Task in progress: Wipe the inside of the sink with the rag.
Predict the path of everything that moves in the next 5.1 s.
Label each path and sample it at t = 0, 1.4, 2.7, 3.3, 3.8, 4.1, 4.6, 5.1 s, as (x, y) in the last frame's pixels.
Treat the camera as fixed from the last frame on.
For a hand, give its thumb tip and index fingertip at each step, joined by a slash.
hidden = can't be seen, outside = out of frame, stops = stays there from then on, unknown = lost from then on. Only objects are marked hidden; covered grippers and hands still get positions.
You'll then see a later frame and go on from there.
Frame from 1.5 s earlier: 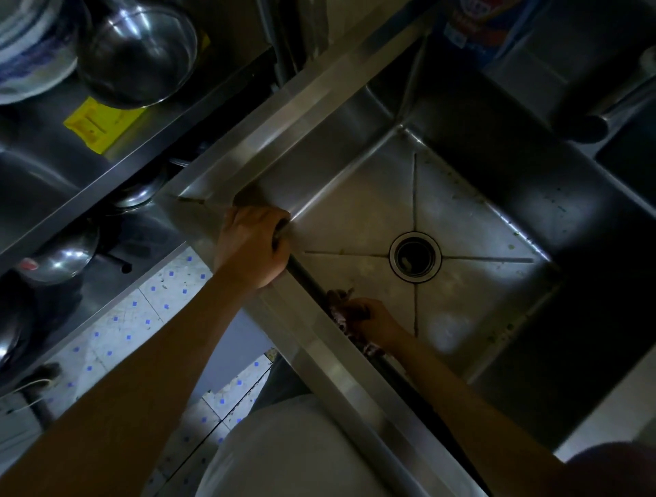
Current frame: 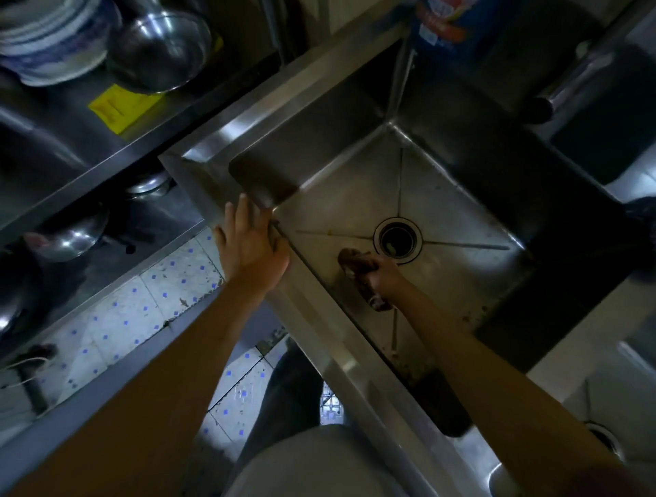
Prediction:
brown striped rag: (363, 275) (331, 281) (343, 296) (324, 275) (343, 296) (345, 299) (342, 296) (353, 310)
right hand: (357, 276)/(350, 269) (334, 288)/(325, 272) (337, 299)/(336, 296) (326, 276)/(322, 277) (347, 301)/(336, 291) (345, 304)/(340, 304) (333, 300)/(335, 302) (352, 306)/(349, 301)

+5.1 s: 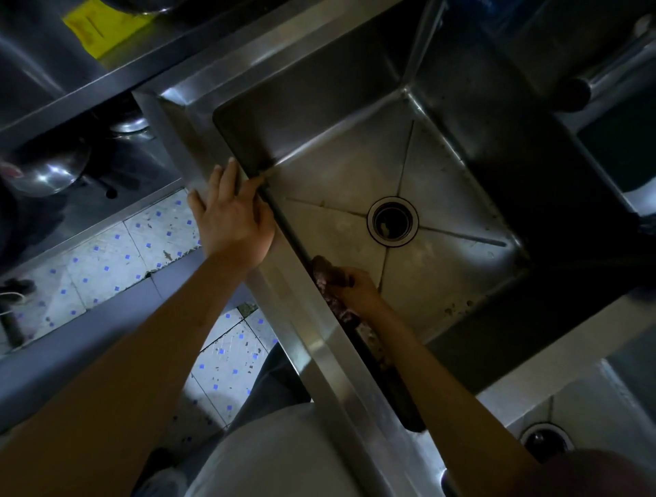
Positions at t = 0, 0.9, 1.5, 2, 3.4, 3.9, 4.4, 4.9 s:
brown striped rag: (333, 290) (333, 285) (343, 305) (344, 301) (346, 300) (346, 300) (353, 314) (357, 321)
right hand: (332, 287)/(331, 280) (338, 296)/(325, 277) (345, 313)/(335, 292) (341, 310)/(334, 298) (355, 312)/(347, 303) (349, 307)/(346, 302) (361, 329)/(355, 314) (366, 337)/(358, 315)

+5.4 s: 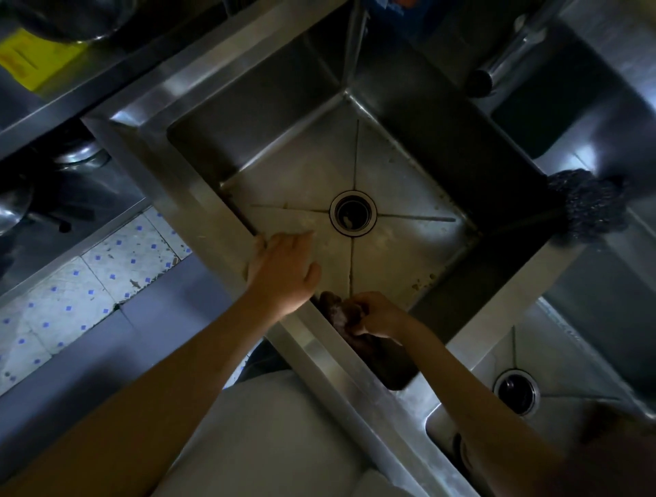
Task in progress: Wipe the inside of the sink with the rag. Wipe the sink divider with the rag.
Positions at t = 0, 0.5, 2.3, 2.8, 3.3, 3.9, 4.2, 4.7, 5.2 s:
brown striped rag: (341, 315) (350, 325) (346, 321) (345, 320) (344, 318) (357, 279) (360, 278) (360, 278) (361, 284)
left hand: (316, 259)/(311, 230) (322, 268)/(317, 252) (313, 280)/(303, 273) (305, 261)/(296, 254) (306, 260)/(298, 251) (305, 238)/(302, 226) (320, 231)/(322, 220) (341, 229)/(351, 221) (327, 266)/(357, 279)
right hand: (354, 331)/(342, 309) (362, 342)/(350, 324) (355, 327)/(351, 323) unknown

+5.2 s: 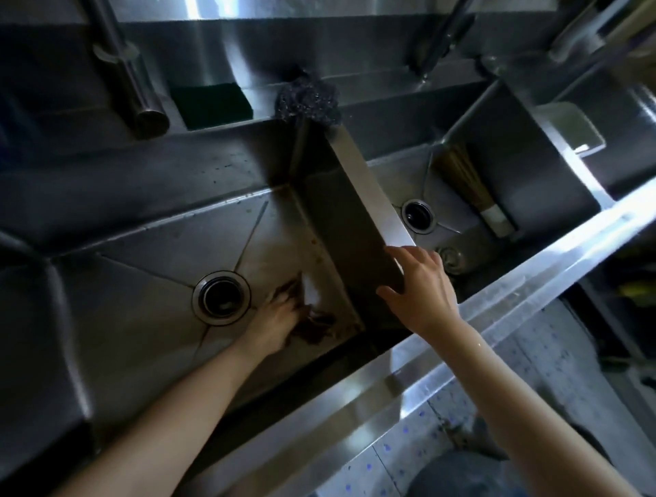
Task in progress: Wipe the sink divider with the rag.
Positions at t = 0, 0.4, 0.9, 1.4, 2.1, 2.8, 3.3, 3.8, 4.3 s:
brown striped rag: (305, 314) (308, 313) (350, 301) (369, 306) (380, 303) (376, 293) (377, 289) (371, 289) (360, 292)
left hand: (276, 346)/(299, 317) (308, 306)/(312, 303) (347, 304)/(333, 303) (375, 317)/(377, 306) (400, 316)/(382, 303) (402, 307)/(383, 289) (391, 302)/(380, 286) (386, 299)/(375, 283) (379, 300)/(361, 286)
right hand: (378, 285)/(386, 240) (405, 318)/(426, 264) (427, 304)/(431, 265) (429, 294)/(434, 260) (427, 291)/(429, 260) (415, 261)/(412, 237) (411, 255)/(409, 234) (402, 239)/(403, 242) (398, 241)/(398, 211)

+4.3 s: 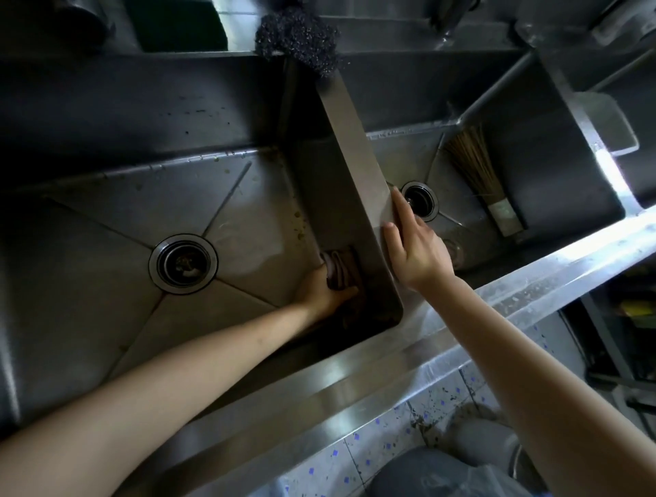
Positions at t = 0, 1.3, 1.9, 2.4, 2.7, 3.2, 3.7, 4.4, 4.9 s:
brown striped rag: (340, 277) (329, 284) (322, 275) (329, 259) (340, 266) (345, 252) (338, 236) (329, 216) (328, 235)
left hand: (359, 288)/(342, 270) (339, 293)/(320, 273) (332, 278)/(317, 265) (341, 262)/(326, 249) (350, 271)/(341, 250) (356, 252)/(349, 234) (348, 238)/(343, 223) (338, 215)/(331, 200) (335, 236)/(327, 226)
right hand: (385, 221)/(392, 186) (369, 204)/(362, 162) (369, 203)/(362, 162) (370, 203)/(363, 162) (370, 203)/(363, 160) (369, 203)/(362, 161) (370, 196)/(360, 156) (342, 145)/(336, 110) (341, 145)/(334, 112)

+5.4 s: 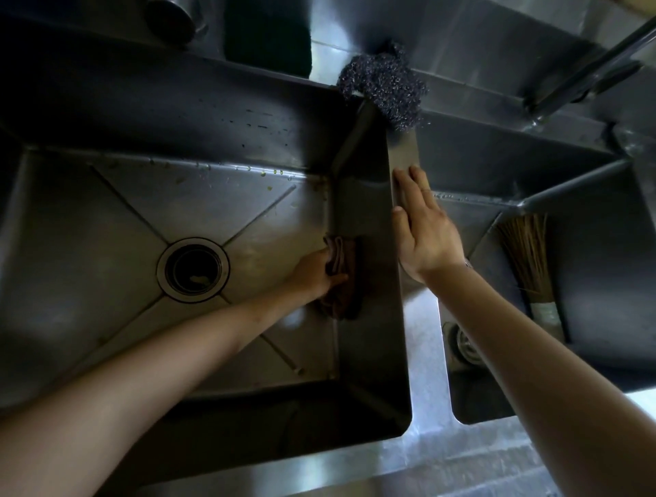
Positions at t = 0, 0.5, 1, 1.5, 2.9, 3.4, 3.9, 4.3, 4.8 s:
brown striped rag: (338, 273) (329, 279) (329, 262) (345, 240) (354, 200) (351, 179) (348, 194) (352, 176) (347, 173)
left hand: (347, 274)/(335, 258) (337, 277)/(318, 248) (338, 262)/(326, 243) (352, 245)/(344, 227) (361, 203)/(351, 193) (359, 182)/(349, 168) (354, 202)/(346, 188) (358, 178)/(350, 165) (354, 171)/(343, 159)
right hand: (394, 205)/(397, 168) (394, 206)/(397, 168) (394, 205)/(398, 168) (397, 203)/(398, 164) (398, 171)/(405, 137) stops

